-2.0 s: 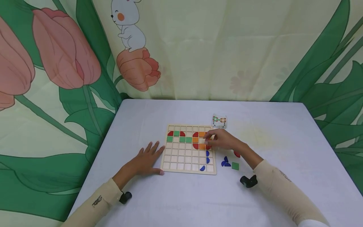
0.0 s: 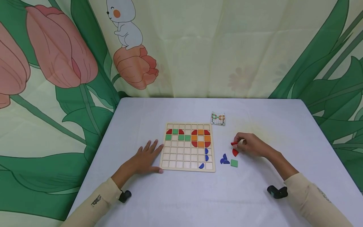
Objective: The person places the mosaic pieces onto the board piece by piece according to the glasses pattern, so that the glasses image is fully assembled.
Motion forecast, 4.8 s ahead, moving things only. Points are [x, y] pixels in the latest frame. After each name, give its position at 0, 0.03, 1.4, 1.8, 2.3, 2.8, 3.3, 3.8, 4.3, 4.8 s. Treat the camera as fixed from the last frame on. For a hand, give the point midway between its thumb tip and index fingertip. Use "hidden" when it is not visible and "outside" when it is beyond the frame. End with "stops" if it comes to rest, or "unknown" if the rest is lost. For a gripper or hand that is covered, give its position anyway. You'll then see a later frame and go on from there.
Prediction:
red quarter-circle piece: [234, 143] [234, 143] [193, 141] [184, 139] [172, 142] [168, 143] stops
right hand: [237, 147] [236, 146] [195, 143] [186, 141] [174, 143] [170, 145] [170, 145] [175, 143] [203, 147] [229, 160]

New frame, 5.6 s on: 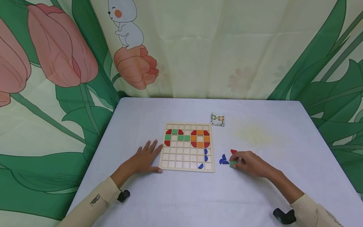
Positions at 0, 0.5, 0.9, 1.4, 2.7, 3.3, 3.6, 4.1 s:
green square piece: [233, 164] [219, 160] [200, 153] [183, 147] [173, 143] stops
right hand: [234, 166] [220, 161] [203, 155] [184, 148] [175, 145] [177, 144] [191, 145] [228, 147]

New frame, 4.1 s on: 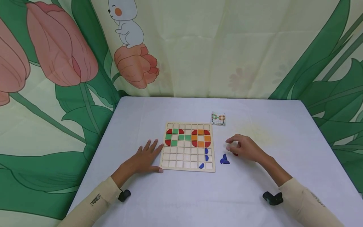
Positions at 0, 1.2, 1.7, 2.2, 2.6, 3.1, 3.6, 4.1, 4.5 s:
red quarter-circle piece: [235, 154] [227, 151] [212, 147] [193, 144] [184, 143] [181, 142] stops
right hand: [229, 147] [229, 154] [212, 149] [194, 145] [185, 144] [182, 145] [182, 144] [182, 143] [203, 144]

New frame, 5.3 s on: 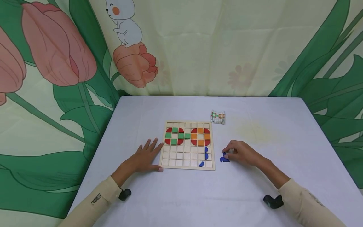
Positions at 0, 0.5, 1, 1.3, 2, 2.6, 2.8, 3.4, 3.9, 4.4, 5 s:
blue semicircle piece: [225, 154] [226, 155] [219, 148] [205, 146] [174, 149] [168, 148] stops
right hand: [226, 155] [227, 158] [219, 151] [205, 150] [175, 151] [169, 149] [169, 149] [180, 146] [219, 154] [224, 161] [222, 161]

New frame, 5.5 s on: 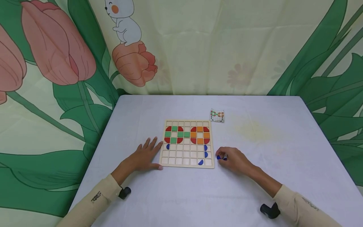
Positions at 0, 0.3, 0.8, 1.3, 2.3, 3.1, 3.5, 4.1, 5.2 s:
blue semicircle piece: [218, 157] [215, 151] [188, 150] [170, 151] [168, 152] stops
right hand: [219, 160] [216, 154] [190, 152] [171, 154] [167, 155] [167, 154] [167, 154] [184, 150] [223, 161]

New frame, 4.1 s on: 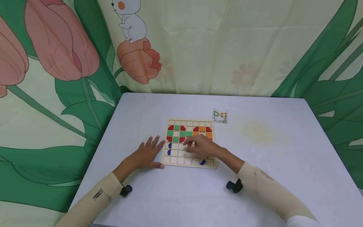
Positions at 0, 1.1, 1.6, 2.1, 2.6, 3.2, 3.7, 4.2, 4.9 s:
blue semicircle piece: [227, 161] [227, 161] [225, 162] [226, 163] [228, 163] [213, 157] [188, 156] [174, 157] [174, 160]
right hand: [186, 149] [226, 162] [225, 165] [226, 167] [227, 167] [212, 163] [189, 158] [175, 160] [175, 161]

